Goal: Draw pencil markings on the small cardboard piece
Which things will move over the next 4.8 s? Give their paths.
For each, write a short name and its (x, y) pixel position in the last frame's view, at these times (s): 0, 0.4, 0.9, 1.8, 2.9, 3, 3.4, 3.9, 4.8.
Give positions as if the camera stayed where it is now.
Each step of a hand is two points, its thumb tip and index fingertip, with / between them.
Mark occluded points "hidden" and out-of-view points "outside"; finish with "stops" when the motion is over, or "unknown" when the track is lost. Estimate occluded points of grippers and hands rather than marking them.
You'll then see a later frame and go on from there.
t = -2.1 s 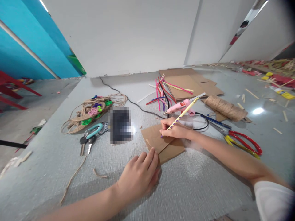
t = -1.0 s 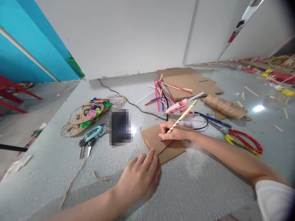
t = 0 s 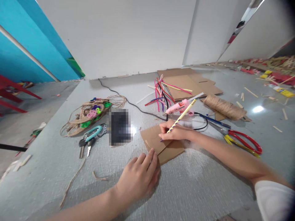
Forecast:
yellow patterned pencil: (178, 119) (179, 119) (179, 119) (180, 115) (180, 116) (180, 113) (178, 114) (173, 121) (184, 115)
right hand: (159, 137)/(167, 135) (159, 137)/(166, 135) (160, 137)/(167, 135) (160, 131)/(167, 130) (164, 135)/(168, 131) (165, 134)/(169, 131) (157, 131)/(164, 129) (154, 139)/(162, 137) (157, 126)/(163, 128)

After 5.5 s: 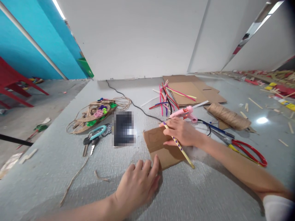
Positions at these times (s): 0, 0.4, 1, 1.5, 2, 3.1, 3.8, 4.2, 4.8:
yellow patterned pencil: (178, 145) (188, 149) (187, 160) (183, 122) (182, 122) (178, 129) (196, 123) (177, 121) (177, 127)
small cardboard strip: (162, 139) (164, 142) (165, 149) (162, 150) stops
left hand: (154, 175)/(157, 158) (155, 174)/(157, 154) (156, 176)/(162, 162) (157, 176)/(162, 163) (158, 175)/(162, 162) (156, 177)/(162, 161) (157, 176)/(162, 162) (158, 175)/(160, 163) (158, 175)/(160, 163)
right hand: (165, 143)/(165, 135) (168, 152)/(167, 134) (168, 147)/(165, 140) (159, 138)/(168, 139) (161, 139)/(167, 141) (154, 142)/(161, 143) (164, 123)/(171, 127) (156, 142)/(162, 140) (154, 143)/(162, 143)

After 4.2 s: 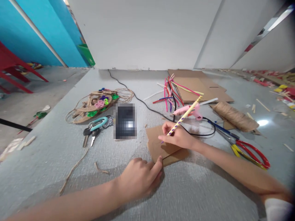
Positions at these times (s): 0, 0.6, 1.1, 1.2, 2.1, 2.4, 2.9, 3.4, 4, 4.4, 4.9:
yellow patterned pencil: (183, 118) (183, 124) (183, 125) (183, 125) (181, 123) (181, 123) (180, 121) (179, 121) (180, 121) (179, 120) (190, 138)

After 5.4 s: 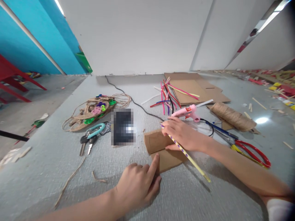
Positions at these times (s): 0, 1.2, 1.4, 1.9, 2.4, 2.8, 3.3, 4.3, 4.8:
yellow patterned pencil: (184, 152) (186, 146) (185, 139) (184, 123) (188, 128) (188, 125) (187, 124) (190, 130) (187, 122)
small cardboard strip: (162, 141) (160, 149) (160, 151) (158, 148) stops
right hand: (167, 148)/(165, 137) (157, 139)/(155, 140) (158, 137)/(156, 137) (158, 135)/(166, 137) (158, 136)/(166, 136) (159, 134)/(168, 137) (160, 132)/(167, 132) (158, 136)/(159, 136) (160, 133)/(167, 135)

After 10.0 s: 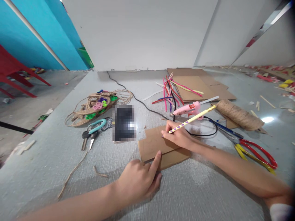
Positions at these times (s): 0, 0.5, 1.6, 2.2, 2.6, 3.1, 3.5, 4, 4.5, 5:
yellow patterned pencil: (189, 121) (188, 121) (191, 117) (188, 117) (191, 118) (190, 118) (191, 117) (195, 118) (178, 113) (183, 117)
small cardboard strip: (159, 146) (159, 146) (159, 146) (159, 146) (159, 146) (159, 146) (159, 146) (159, 146) (166, 147) (164, 145)
left hand: (158, 172)/(161, 152) (158, 173)/(160, 153) (158, 173)/(161, 153) (158, 173)/(161, 153) (158, 173)/(161, 153) (158, 173)/(161, 153) (158, 173)/(161, 153) (158, 173)/(161, 153) (147, 155)/(150, 147) (154, 170)/(160, 158)
right hand: (162, 132)/(169, 134) (162, 132)/(169, 135) (168, 129)/(174, 131) (167, 133)/(173, 133) (168, 131)/(173, 133) (169, 132)/(173, 133) (169, 131)/(174, 132) (168, 128)/(175, 131) (184, 115)/(172, 105) (177, 120)/(178, 125)

